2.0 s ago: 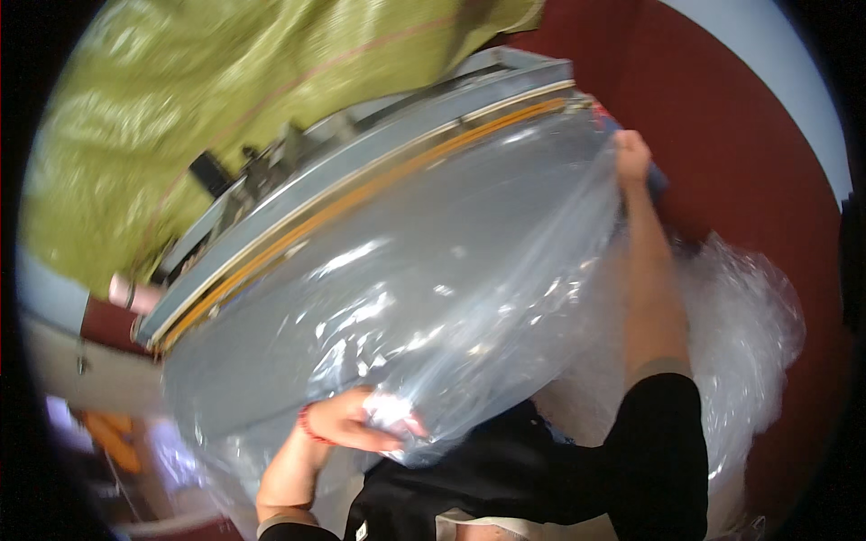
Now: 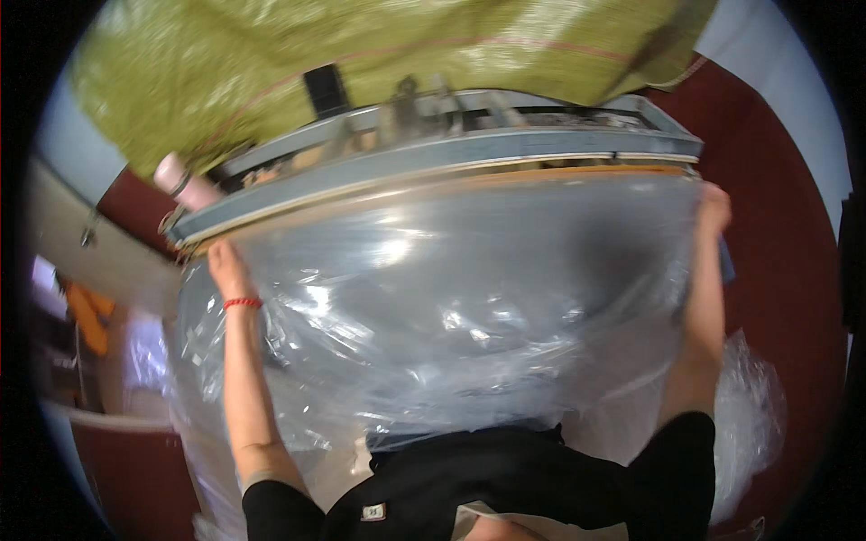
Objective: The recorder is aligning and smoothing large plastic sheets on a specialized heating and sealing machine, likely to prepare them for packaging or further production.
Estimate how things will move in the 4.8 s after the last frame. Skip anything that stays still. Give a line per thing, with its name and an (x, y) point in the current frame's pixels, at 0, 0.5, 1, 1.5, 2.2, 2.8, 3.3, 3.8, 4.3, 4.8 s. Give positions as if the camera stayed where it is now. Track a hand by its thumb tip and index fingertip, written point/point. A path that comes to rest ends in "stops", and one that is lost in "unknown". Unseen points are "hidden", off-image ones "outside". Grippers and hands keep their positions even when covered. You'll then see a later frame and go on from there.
large clear plastic sheet: (460, 304) (463, 292) (428, 307) (368, 348) (431, 362) (427, 347) (431, 337) (434, 331) (447, 301) (435, 303)
left hand: (227, 242)/(232, 246) (224, 241)/(224, 246) (233, 243)/(230, 243) (214, 335)/(200, 324) (308, 376)/(318, 405) (267, 324)/(270, 329) (294, 308)/(285, 285) (281, 273)/(272, 275) (236, 233)/(239, 240) (225, 243)/(233, 243)
right hand: (708, 188)/(708, 189) (666, 166)/(670, 169) (645, 133)/(655, 129) (498, 229)/(508, 226) (681, 235)/(687, 244) (681, 236)/(687, 243) (681, 236)/(687, 243) (685, 231)/(688, 239) (638, 165)/(638, 170) (643, 166)/(645, 166)

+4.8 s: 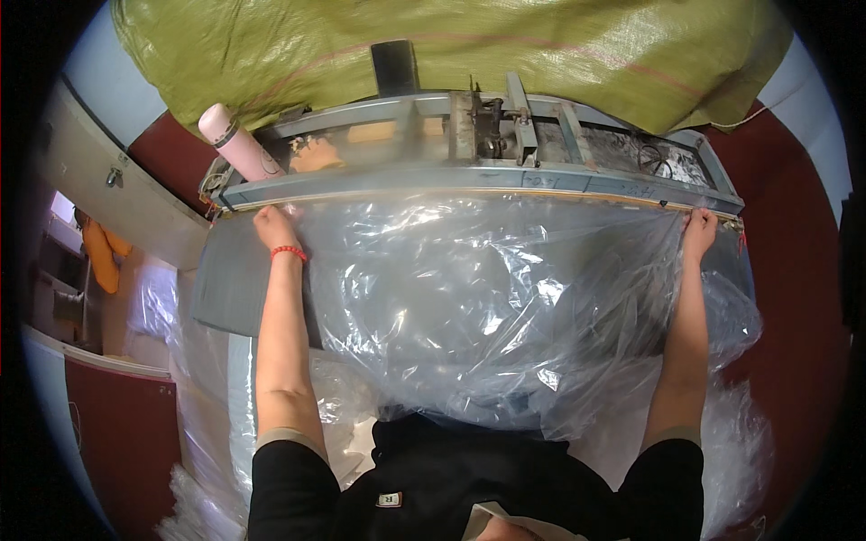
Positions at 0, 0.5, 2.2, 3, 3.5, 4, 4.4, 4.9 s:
large clear plastic sheet: (480, 304) (496, 331) (404, 303) (364, 326) (255, 406) (234, 441) (253, 441) (251, 433)
left hand: (271, 204)/(280, 205) (345, 234)/(350, 236) (255, 246)/(235, 229) (254, 358)/(254, 353) (157, 429)/(158, 428) (154, 414)/(154, 418) (177, 406)/(174, 408) (159, 387)/(153, 373)
right hand: (696, 210)/(698, 210) (734, 316)/(737, 316) (750, 268)/(754, 270) (728, 199)/(732, 201) (416, 202)/(415, 191) (291, 466)/(290, 461) (268, 422)/(270, 414) (296, 443)/(294, 429)

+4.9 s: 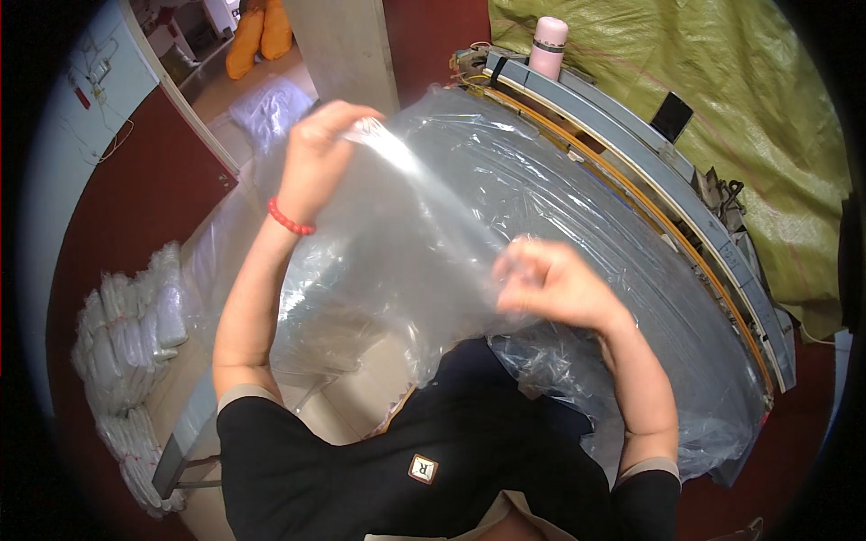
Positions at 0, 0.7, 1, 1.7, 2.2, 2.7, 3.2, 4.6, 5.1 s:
large clear plastic sheet: (453, 257) (457, 253) (467, 258) (504, 219) (645, 318) (688, 377) (684, 385) (599, 329) (613, 330)
left hand: (359, 135)/(373, 118) (376, 77)/(384, 77) (462, 178)/(467, 162) (201, 256)/(194, 237) (570, 294)/(585, 275) (734, 326)/(729, 327) (726, 334)/(724, 334) (576, 198)/(573, 196) (582, 184)/(581, 180)
right hand: (504, 298)/(504, 285) (495, 358)/(483, 335) (490, 298)/(478, 259) (696, 222)/(683, 207) (710, 343)/(711, 324) (735, 385)/(746, 374) (741, 353)/(730, 347) (744, 461)/(742, 463) (763, 467)/(763, 466)

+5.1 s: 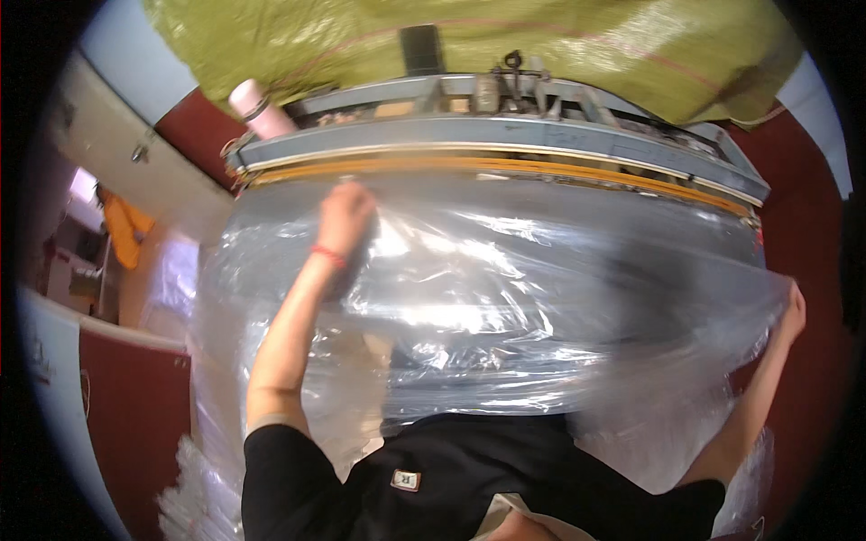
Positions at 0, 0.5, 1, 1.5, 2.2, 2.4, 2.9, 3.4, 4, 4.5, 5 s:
large clear plastic sheet: (494, 304) (510, 274) (500, 272) (421, 286) (464, 319) (465, 320) (448, 311) stops
left hand: (364, 202)/(362, 199) (297, 170)/(299, 178) (289, 175)/(289, 175) (252, 218)/(245, 218) (337, 282)/(310, 249) (354, 250)/(343, 212) (279, 222)/(285, 202) (311, 217)/(312, 218) (305, 203)/(294, 189) (305, 242)/(295, 218) (336, 248)/(329, 215)
right hand: (792, 284)/(791, 281) (714, 199)/(713, 202) (729, 205)/(733, 208) (517, 200)/(527, 194) (742, 270)/(745, 281) stops

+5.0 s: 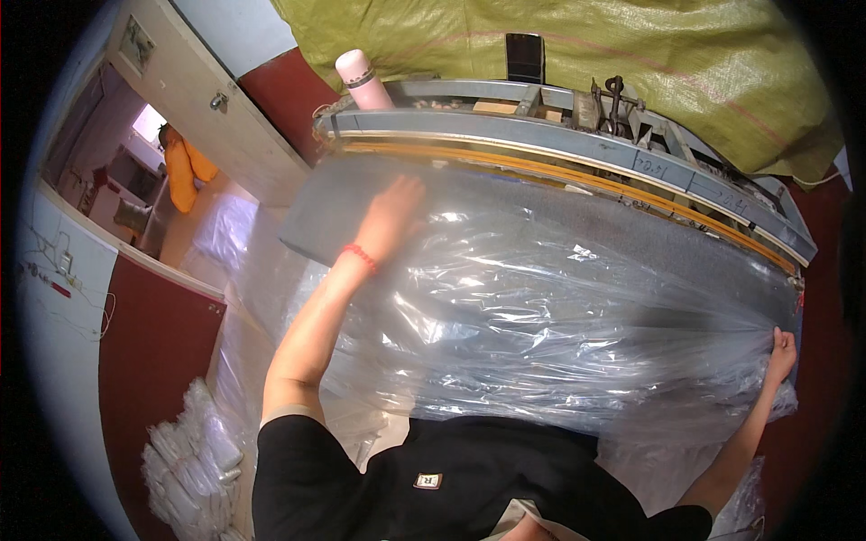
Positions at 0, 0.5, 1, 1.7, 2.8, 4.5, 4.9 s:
large clear plastic sheet: (514, 311) (511, 314) (513, 314) (513, 316) (570, 284) (456, 321) (508, 300)
left hand: (419, 225)/(418, 192) (421, 229)/(415, 213) (414, 212)/(406, 207) (404, 209)/(396, 207) (378, 144)/(379, 153) (454, 391)/(457, 390) (249, 234)/(249, 224)
right hand: (780, 329)/(781, 340) (781, 328)/(781, 339) (783, 329)/(782, 340) (782, 328)/(782, 339) (765, 248)/(768, 255) (810, 311)/(817, 294) (636, 197)/(630, 165)

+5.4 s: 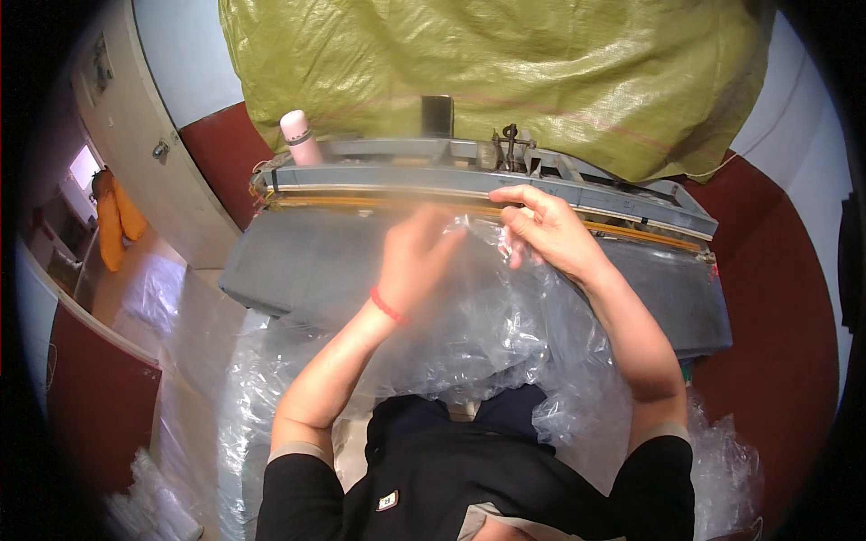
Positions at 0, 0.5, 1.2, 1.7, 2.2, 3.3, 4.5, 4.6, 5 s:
large clear plastic sheet: (453, 311) (421, 321) (411, 388) (385, 398) (419, 321) (582, 331) (488, 346) (453, 355) (460, 348)
left hand: (460, 231)/(450, 227) (425, 238)/(417, 237) (421, 430)/(420, 422) (296, 376)/(300, 374) (275, 227)/(264, 224) (660, 383)/(660, 365) (342, 303)/(371, 292) (280, 298)/(299, 274) (290, 347)/(295, 341)
right hand: (503, 220)/(497, 202) (440, 248)/(433, 241) (721, 281)/(718, 280) (724, 296)/(722, 295) (719, 291)/(720, 296) (701, 282)/(699, 289) (710, 288)/(709, 288) (706, 286)/(706, 288) (713, 289)/(713, 296)

